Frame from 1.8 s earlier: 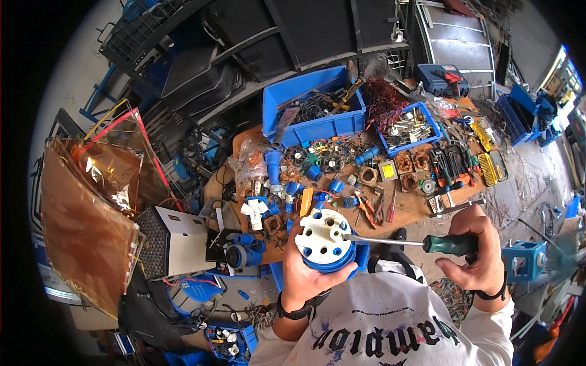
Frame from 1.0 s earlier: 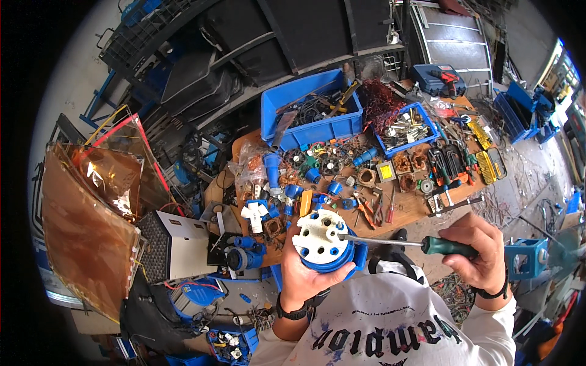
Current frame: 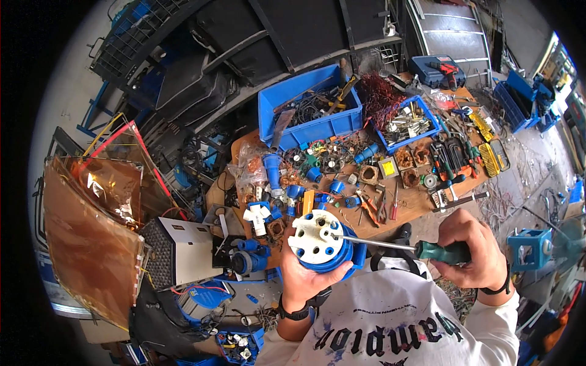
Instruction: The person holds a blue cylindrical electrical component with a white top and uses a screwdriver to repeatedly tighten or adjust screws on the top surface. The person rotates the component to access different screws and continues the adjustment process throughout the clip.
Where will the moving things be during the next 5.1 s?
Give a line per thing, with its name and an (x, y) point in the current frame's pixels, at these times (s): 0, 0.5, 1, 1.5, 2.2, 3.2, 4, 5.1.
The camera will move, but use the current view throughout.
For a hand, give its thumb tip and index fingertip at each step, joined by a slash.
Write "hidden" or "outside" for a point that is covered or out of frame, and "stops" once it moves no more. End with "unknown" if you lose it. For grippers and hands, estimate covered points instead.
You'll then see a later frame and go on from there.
blue industrial connector with white top: (325, 247) (324, 245) (325, 245) (326, 247) (336, 243) (340, 247) (336, 231) (348, 241)
green-handled screwdriver: (406, 248) (405, 244) (405, 243) (406, 248) (401, 237) (409, 231) (395, 215) (415, 219)
left hand: (353, 266)/(311, 221) (350, 263)/(309, 221) (350, 264)/(310, 221) (353, 266)/(313, 221) (348, 249)/(322, 212) (351, 262)/(333, 213) (344, 236)/(325, 202) (348, 247)/(347, 208)
right hand: (431, 265)/(443, 240) (432, 272)/(442, 229) (435, 263)/(437, 234) (431, 272)/(438, 244) (421, 257)/(423, 230) (431, 247)/(430, 225) (422, 231)/(414, 210) (440, 241)/(438, 213)

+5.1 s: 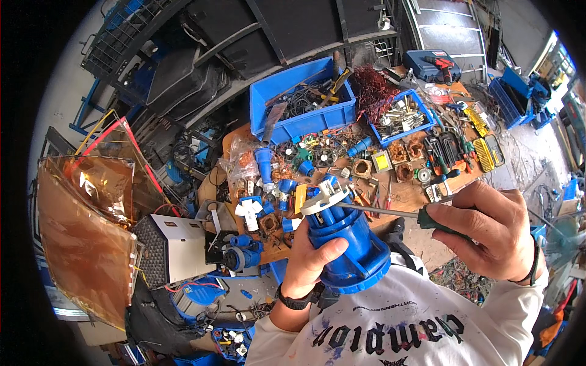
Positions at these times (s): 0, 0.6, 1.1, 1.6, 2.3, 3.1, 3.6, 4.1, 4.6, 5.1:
blue industrial connector with white top: (342, 238) (342, 235) (339, 227) (339, 222) (341, 216) (337, 216) (335, 214) (333, 217) stops
green-handled screwdriver: (412, 216) (404, 226) (392, 217) (389, 199) (383, 188) (384, 188) (383, 186) (387, 199) stops
left hand: (342, 244)/(340, 203) (357, 245)/(329, 198) (353, 232)/(326, 194) (353, 224)/(330, 191) (354, 219)/(334, 190) (350, 215)/(333, 192) (351, 216)/(329, 188) (351, 222)/(322, 191) stops
right hand: (438, 239)/(437, 210) (443, 252)/(431, 225) (425, 240)/(412, 217) (414, 218)/(408, 196) (408, 204)/(398, 184) (405, 198)/(401, 185) (408, 199)/(396, 177) (401, 216)/(397, 191) (398, 211)/(397, 197) (399, 212)/(399, 201)

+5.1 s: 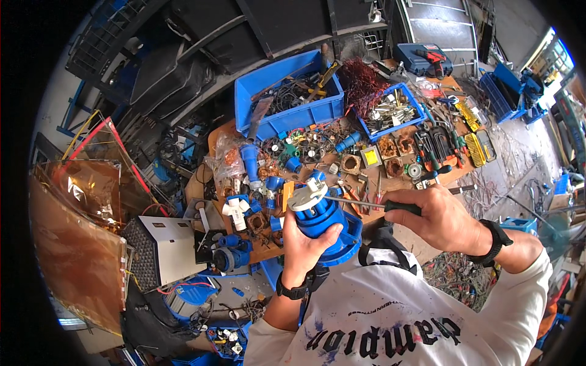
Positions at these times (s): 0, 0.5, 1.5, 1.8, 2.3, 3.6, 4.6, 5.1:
blue industrial connector with white top: (322, 225) (319, 228) (315, 232) (310, 232) (316, 231) (315, 233) (311, 229) (318, 245)
green-handled screwdriver: (378, 206) (389, 213) (390, 223) (395, 224) (406, 229) (410, 233) (401, 218) (389, 211)
left hand: (340, 228)/(312, 195) (343, 238)/(305, 202) (345, 245)/(300, 209) (345, 244)/(295, 208) (352, 245)/(300, 211) (351, 242)/(299, 224) (309, 245)/(294, 187) (284, 245)/(331, 201)
right hand: (391, 218)/(391, 205) (415, 226)/(391, 205) (405, 238)/(398, 213) (418, 233)/(399, 215) (433, 235)/(414, 220) (424, 229)/(411, 221) (411, 236)/(408, 209) (406, 234)/(405, 205)

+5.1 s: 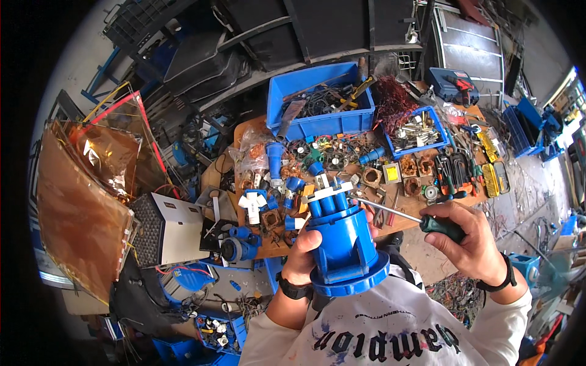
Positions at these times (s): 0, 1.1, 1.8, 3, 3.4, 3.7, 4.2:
blue industrial connector with white top: (343, 242) (326, 264) (320, 269) (325, 266) (335, 231) (360, 221) (425, 187)
green-handled screwdriver: (412, 219) (424, 234) (421, 244) (411, 244) (428, 215) (427, 189) (467, 156)
left hand: (315, 235)/(359, 203) (269, 244)/(365, 222) (264, 254)/(363, 245) (266, 250)/(366, 213) (279, 211)/(348, 192) (302, 211)/(365, 177) (382, 184)/(386, 170)
right hand: (425, 242)/(427, 215) (438, 255)/(438, 226) (438, 266)/(435, 238) (428, 264)/(424, 235) (439, 238)/(440, 211) (428, 246)/(427, 202) (456, 228)/(465, 163)

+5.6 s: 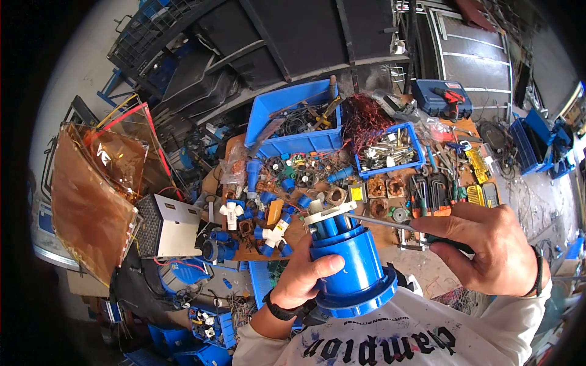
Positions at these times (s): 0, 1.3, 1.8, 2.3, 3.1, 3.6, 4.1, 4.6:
blue industrial connector with white top: (346, 261) (337, 253) (333, 252) (322, 253) (322, 257) (318, 261) (315, 263) (311, 259)
green-handled screwdriver: (412, 228) (384, 240) (375, 241) (363, 244) (356, 264) (346, 274) (348, 274) (345, 263)
left hand: (338, 261)/(353, 227) (334, 258)/(329, 222) (340, 256)/(319, 219) (327, 259)/(311, 223) (319, 271)/(305, 218) (306, 287)/(299, 221) (301, 288)/(294, 217) (308, 277)/(293, 216)
right hand: (442, 249)/(424, 225) (409, 267)/(392, 233) (409, 268)/(391, 237) (383, 273)/(367, 236) (364, 287)/(366, 258) (373, 298)/(359, 265) (371, 297)/(362, 267) (363, 287)/(354, 260)

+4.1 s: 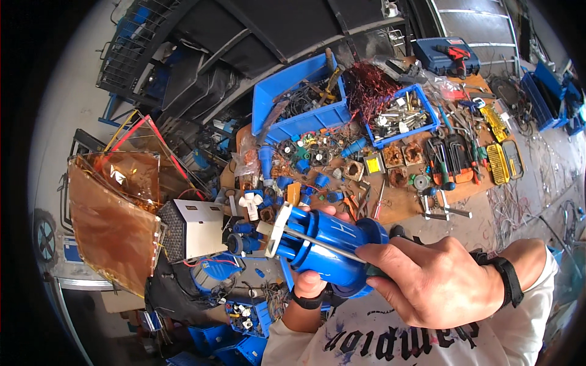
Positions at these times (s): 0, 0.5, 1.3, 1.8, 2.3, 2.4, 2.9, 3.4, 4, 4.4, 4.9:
blue industrial connector with white top: (326, 249) (323, 244) (338, 246) (335, 232) (340, 242) (339, 243) (333, 243) (336, 241) (331, 235) (333, 234) (325, 235)
green-handled screwdriver: (359, 260) (357, 247) (390, 231) (383, 205) (394, 199) (393, 199) (381, 213) (388, 216) (376, 220) (381, 215) (386, 230)
left hand: (312, 278)/(301, 202) (318, 266)/(300, 200) (345, 270)/(321, 205) (338, 246)/(317, 196) (330, 252)/(337, 199) (329, 255)/(340, 201) (323, 256)/(329, 203) (335, 257)/(320, 205) (340, 250)/(317, 200) (336, 247)/(318, 195) (309, 245)/(314, 200)
right hand: (387, 283)/(373, 251) (380, 272)/(366, 243) (417, 257)/(399, 232) (393, 219)/(381, 210) (410, 215)/(390, 191) (409, 213)/(391, 196) (395, 213)/(380, 221) (401, 241)/(388, 215) (388, 246)/(375, 223) (397, 244)/(387, 211) (420, 255)/(405, 227)

